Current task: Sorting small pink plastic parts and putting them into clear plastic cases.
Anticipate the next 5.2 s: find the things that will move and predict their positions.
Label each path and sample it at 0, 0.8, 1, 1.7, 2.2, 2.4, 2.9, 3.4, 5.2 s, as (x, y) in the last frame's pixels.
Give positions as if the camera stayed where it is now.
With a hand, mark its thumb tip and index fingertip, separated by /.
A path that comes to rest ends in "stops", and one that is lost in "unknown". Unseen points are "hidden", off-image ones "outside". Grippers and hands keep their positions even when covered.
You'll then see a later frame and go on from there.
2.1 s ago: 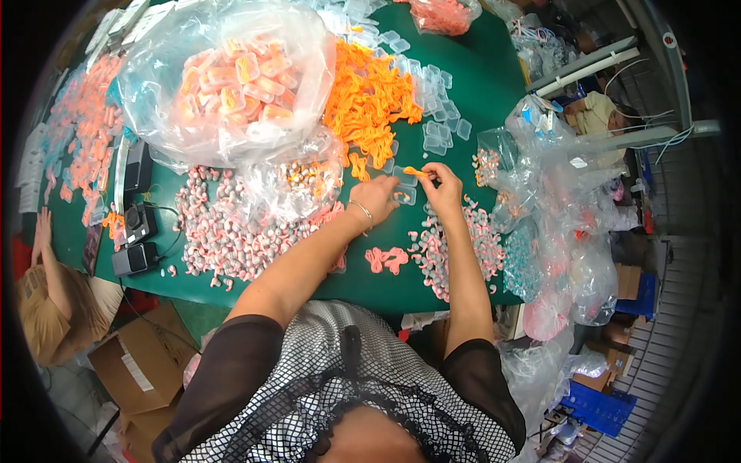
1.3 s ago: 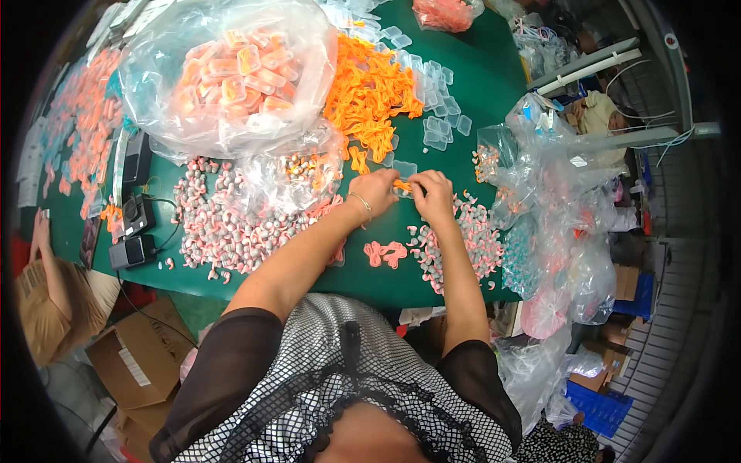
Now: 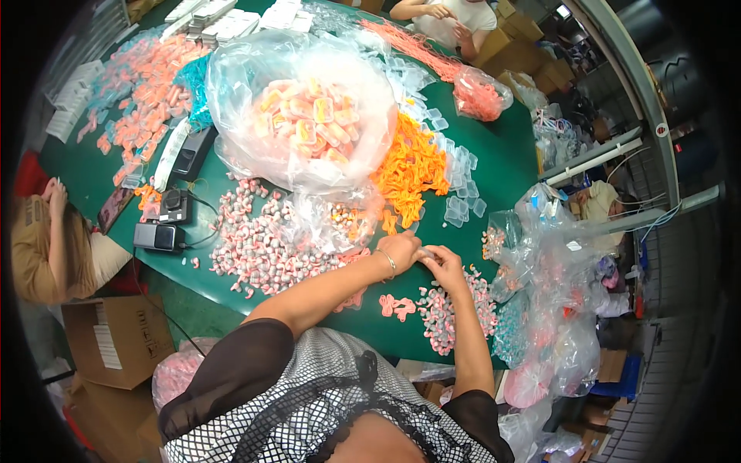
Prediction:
clear hinged plastic case: (424, 252) (288, 83) (298, 84) hidden hidden hidden hidden hidden hidden
clear hinged plastic case: hidden hidden hidden hidden (452, 172) (436, 211) (408, 248) (407, 253) (408, 259)
left hand: (422, 254)/(416, 248) (295, 99)/(291, 90) (376, 177)/(381, 170) (428, 153)/(433, 146) (441, 186)/(448, 186) (420, 222)/(433, 218) (396, 265)/(394, 255) (396, 267)/(394, 259) (405, 279)/(399, 269)
right hand: (424, 259)/(424, 249) (426, 230)/(427, 222) stops

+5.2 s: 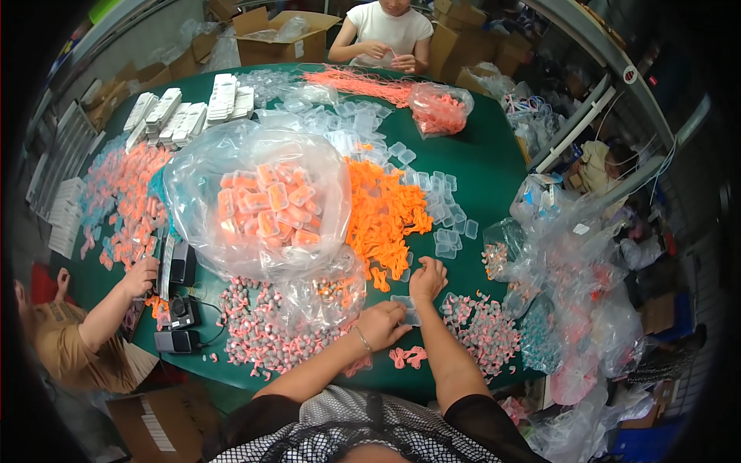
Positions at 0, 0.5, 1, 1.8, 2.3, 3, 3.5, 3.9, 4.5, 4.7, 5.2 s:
clear hinged plastic case: (405, 310) (407, 310) (406, 311) (425, 307) (416, 299) stops
left hand: (408, 329)/(399, 321) (409, 329)/(401, 321) (406, 331)/(398, 323) (382, 302)/(383, 290) (382, 283)/(383, 276) (388, 292)/(387, 287) (366, 285)/(368, 280) (369, 300)/(372, 293) (332, 290)/(333, 284) stops

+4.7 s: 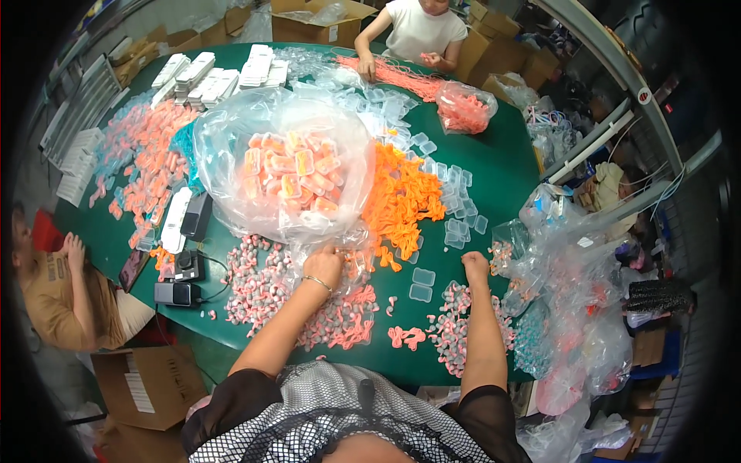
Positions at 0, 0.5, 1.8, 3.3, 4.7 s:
small orange and grey earplug: hidden hidden (348, 265) (399, 299) (405, 306)
left hand: (338, 263)/(340, 259) (337, 264)/(341, 258) (348, 266)/(349, 260) (398, 301)/(403, 298) (401, 307)/(406, 303)

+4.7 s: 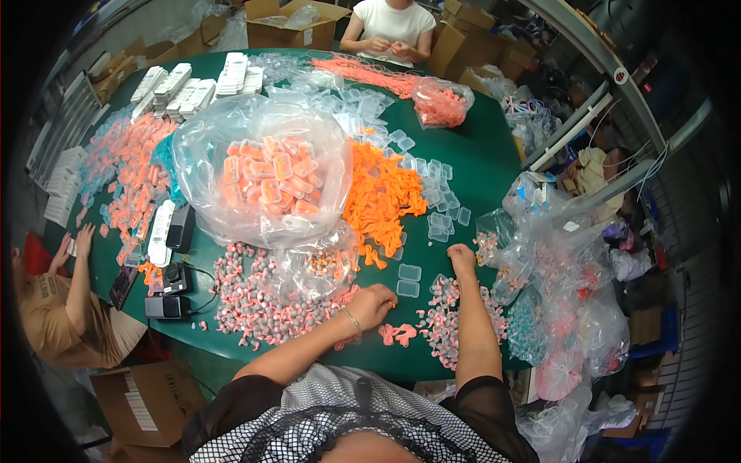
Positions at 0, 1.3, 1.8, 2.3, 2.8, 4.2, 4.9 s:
small orange and grey earplug: (393, 303) hidden hidden hidden (387, 317) (385, 320) (344, 263)
left hand: (388, 305)/(393, 301) (213, 208)/(213, 200) (383, 315)/(390, 313) (383, 318)/(390, 316) (384, 316)/(392, 312) (379, 321)/(386, 318) (337, 263)/(342, 256)

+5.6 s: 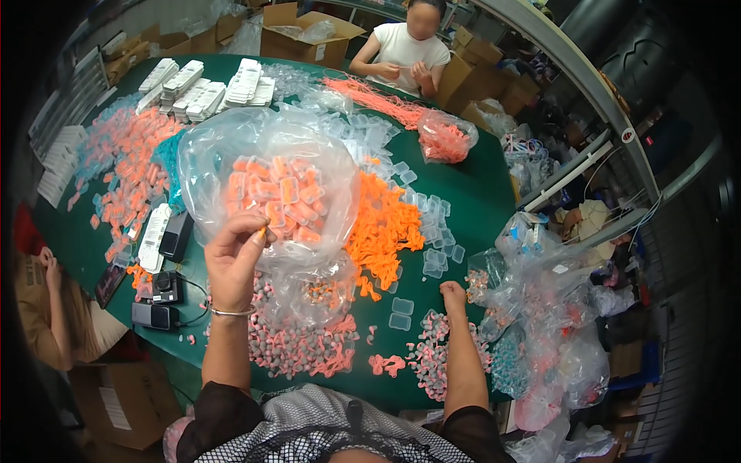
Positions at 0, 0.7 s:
small orange and grey earplug: (262, 231) (374, 321)
left hand: (261, 236)/(264, 225) (369, 321)/(375, 317)

